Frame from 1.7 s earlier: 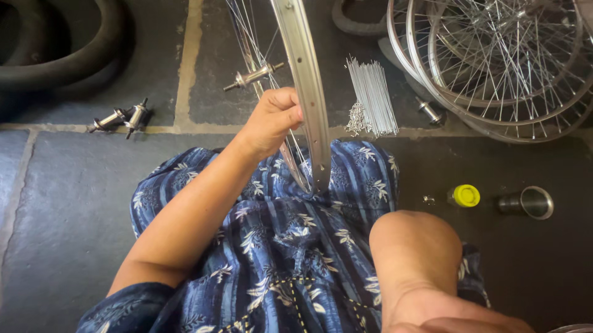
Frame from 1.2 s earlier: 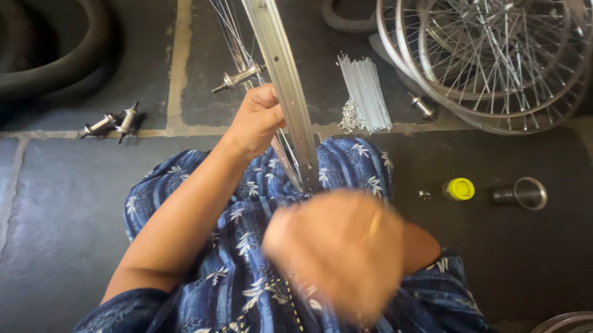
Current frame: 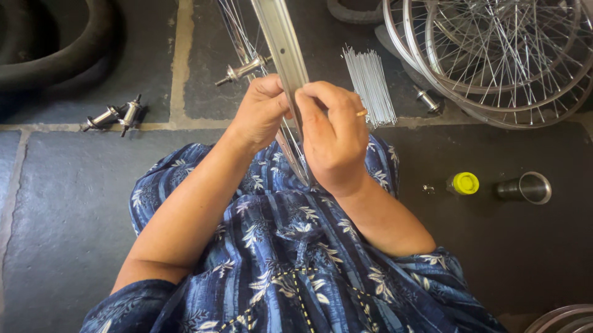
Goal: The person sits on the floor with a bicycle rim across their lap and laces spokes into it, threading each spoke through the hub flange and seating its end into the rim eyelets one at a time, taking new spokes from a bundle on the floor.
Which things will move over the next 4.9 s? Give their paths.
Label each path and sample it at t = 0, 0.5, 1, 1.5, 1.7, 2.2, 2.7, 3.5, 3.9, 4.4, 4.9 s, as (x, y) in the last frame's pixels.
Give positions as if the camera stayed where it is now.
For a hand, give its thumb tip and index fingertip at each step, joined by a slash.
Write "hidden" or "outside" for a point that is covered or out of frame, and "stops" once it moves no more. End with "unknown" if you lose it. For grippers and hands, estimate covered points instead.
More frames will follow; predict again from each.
partly laced bicycle rim with hub and spokes: (287, 67) (287, 67) (286, 61) (290, 70) (294, 68) (293, 73) (291, 71) (289, 69) (289, 67) (293, 73) (225, 73)
left hand: (290, 96)/(301, 92) (293, 93)/(304, 92) (294, 100)/(305, 88) (293, 99)/(308, 85) (301, 92)/(316, 92) (298, 97)/(312, 99) (294, 102)/(306, 95) (293, 95)/(305, 96) (297, 91)/(308, 90) (296, 98)/(307, 92) (242, 98)/(224, 46)
right hand: (304, 103)/(302, 91) (306, 105)/(302, 94) (303, 107)/(300, 101) (316, 112)/(307, 101) (319, 115)/(319, 96) (322, 153)/(349, 130) (321, 156)/(337, 133) (322, 155)/(336, 133) (323, 153)/(337, 131) (321, 157)/(333, 135) (256, 163)/(255, 145)

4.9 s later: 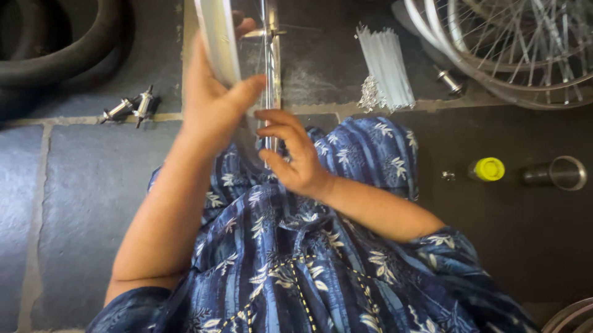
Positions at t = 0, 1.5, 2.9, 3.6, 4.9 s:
partly laced bicycle rim with hub and spokes: (236, 60) (236, 32) (240, 35) (247, 50) outside
left hand: (253, 85)/(234, 31) (159, 49)/(160, 3) (221, 130)/(216, 101) (232, 37)/outside (190, 59)/(183, 15)
right hand: (269, 152)/(268, 133) (256, 84)/(250, 76) (246, 23)/(241, 19) (255, 32)/(248, 26) (368, 75)/(367, 75)

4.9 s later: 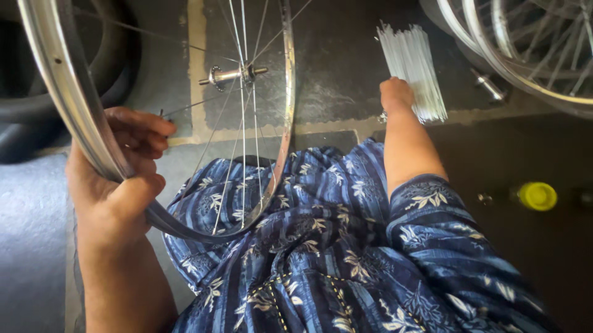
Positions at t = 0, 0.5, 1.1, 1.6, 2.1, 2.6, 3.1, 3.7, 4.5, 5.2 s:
partly laced bicycle rim with hub and spokes: (227, 77) (227, 71) (257, 113) (345, 127) (305, 109) (285, 114) (281, 114) (275, 128) (295, 137) (186, 168)
left hand: (149, 184)/(140, 123) (148, 169)/(133, 111) (291, 120)/(270, 94) (336, 173)/(348, 166) (321, 165)/(325, 165) (304, 184)/(306, 186) (306, 195)/(313, 192) (306, 188)/(313, 185) (306, 188)/(318, 184) (222, 210)/(188, 177)
right hand: (387, 87)/(386, 87) (379, 81)/(380, 73) (319, 236)/(313, 230) (327, 269)/(322, 263) (314, 267)/(309, 261) (315, 273)/(310, 268) (311, 286)/(304, 283) (309, 272)/(302, 269) (324, 275)/(322, 272) (267, 265)/(264, 263)

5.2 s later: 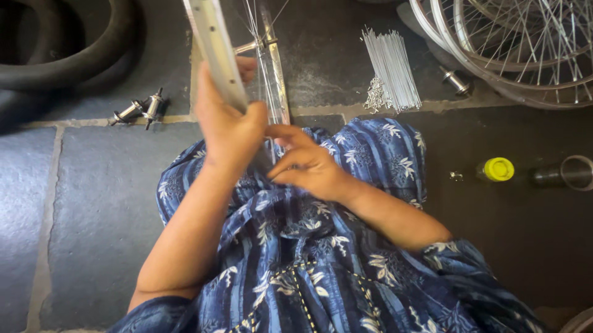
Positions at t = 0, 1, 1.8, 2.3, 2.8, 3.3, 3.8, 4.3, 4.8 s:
partly laced bicycle rim with hub and spokes: (232, 60) (268, 78) (267, 83) (265, 84) (269, 82) (269, 82) (268, 84) (258, 81) (257, 79)
left hand: (256, 100)/(237, 60) (184, 242)/(149, 229) (170, 234)/(150, 235) (167, 239)/(156, 229) (171, 231)/(151, 227) (168, 230)/(152, 232) (173, 236)/(149, 229) (173, 236)/(146, 235) (170, 234)/(141, 237)
right hand: (283, 172)/(280, 168) (342, 60)/(343, 54) (333, 55)/(337, 47) (335, 56)/(339, 49) (336, 58)/(342, 55) (337, 62)/(342, 53) (340, 64)/(346, 56) (339, 60)/(343, 50) (333, 54)/(338, 46)

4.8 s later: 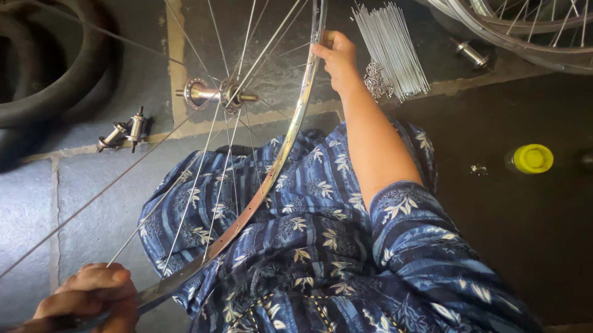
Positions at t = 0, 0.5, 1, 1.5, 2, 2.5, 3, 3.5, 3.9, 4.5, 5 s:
partly laced bicycle rim with hub and spokes: (213, 94) (219, 96) (224, 95) (228, 97) (205, 97) (219, 98) (218, 104) (222, 102) (218, 94) (218, 94) (210, 105)
left hand: (123, 296)/(88, 305) (130, 285)/(95, 305) (115, 288)/(83, 300) (124, 295)/(76, 301) (137, 301)/(80, 312) (131, 317)/(84, 324) (139, 305)/(106, 321) (141, 301)/(114, 312) (134, 257)/(115, 232) (164, 157)/(153, 133) (232, 139)/(212, 97)
right hand: (311, 47)/(316, 36) (314, 46)/(318, 39) (311, 87)/(315, 82) (309, 92)/(311, 85) (301, 92)/(303, 85) (301, 93)/(301, 81) (306, 82)/(307, 78) (341, 58)/(341, 55) (341, 80)/(341, 68) (326, 103)/(329, 105) (317, 134)/(315, 132)

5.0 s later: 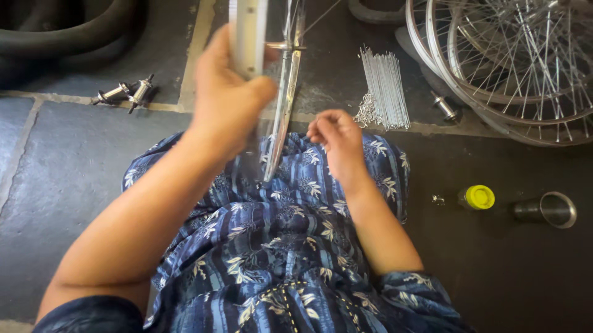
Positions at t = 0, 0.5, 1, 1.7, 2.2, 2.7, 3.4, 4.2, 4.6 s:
partly laced bicycle rim with hub and spokes: (259, 51) (318, 56) (309, 53) (289, 60) (295, 56) (282, 60) (280, 66) (280, 62) (282, 59)
left hand: (266, 86)/(264, 45) (305, 91)/(323, 68) (324, 79)/(331, 84) (294, 95)/(303, 97) (296, 92)/(307, 91) (286, 92)/(302, 87) (285, 93)/(300, 88) (284, 91)/(299, 87) (288, 93)/(305, 88)
right hand: (320, 123)/(319, 120) (295, 180)/(293, 176) (289, 183)/(286, 179) (335, 157)/(337, 151) (309, 102)/(308, 93) (293, 100)/(291, 94) (291, 101)/(287, 94) (288, 111)/(284, 96) (306, 120)/(288, 94)

